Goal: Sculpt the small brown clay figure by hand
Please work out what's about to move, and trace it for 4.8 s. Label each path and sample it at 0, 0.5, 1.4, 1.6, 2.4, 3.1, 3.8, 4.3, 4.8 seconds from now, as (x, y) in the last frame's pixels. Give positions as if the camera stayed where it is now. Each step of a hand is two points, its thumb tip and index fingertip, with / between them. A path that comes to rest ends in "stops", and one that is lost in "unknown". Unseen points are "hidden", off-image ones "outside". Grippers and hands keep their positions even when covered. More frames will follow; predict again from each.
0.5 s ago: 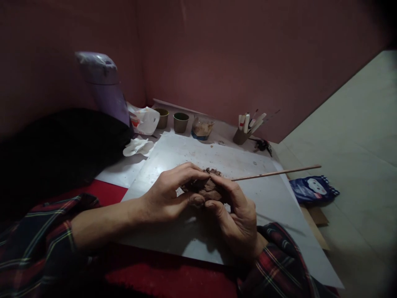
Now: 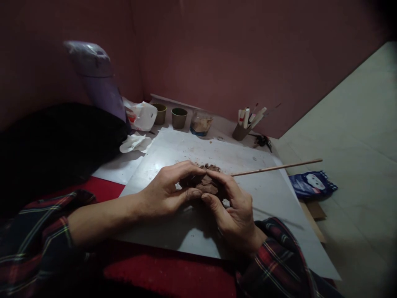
left hand: (205, 194)/(210, 177) (205, 194)/(212, 178) (206, 194)/(212, 179) (205, 194)/(211, 178) (200, 191)/(210, 179) (195, 184)/(206, 180) (203, 193)/(212, 172) (201, 193)/(210, 173) (198, 186)/(205, 185)
right hand: (203, 195)/(207, 172) (203, 195)/(207, 173) (203, 195)/(206, 173) (203, 195)/(205, 173) (206, 195)/(207, 174) (206, 196)/(207, 175) (210, 192)/(211, 170) (209, 195)/(211, 170) (210, 189)/(208, 178)

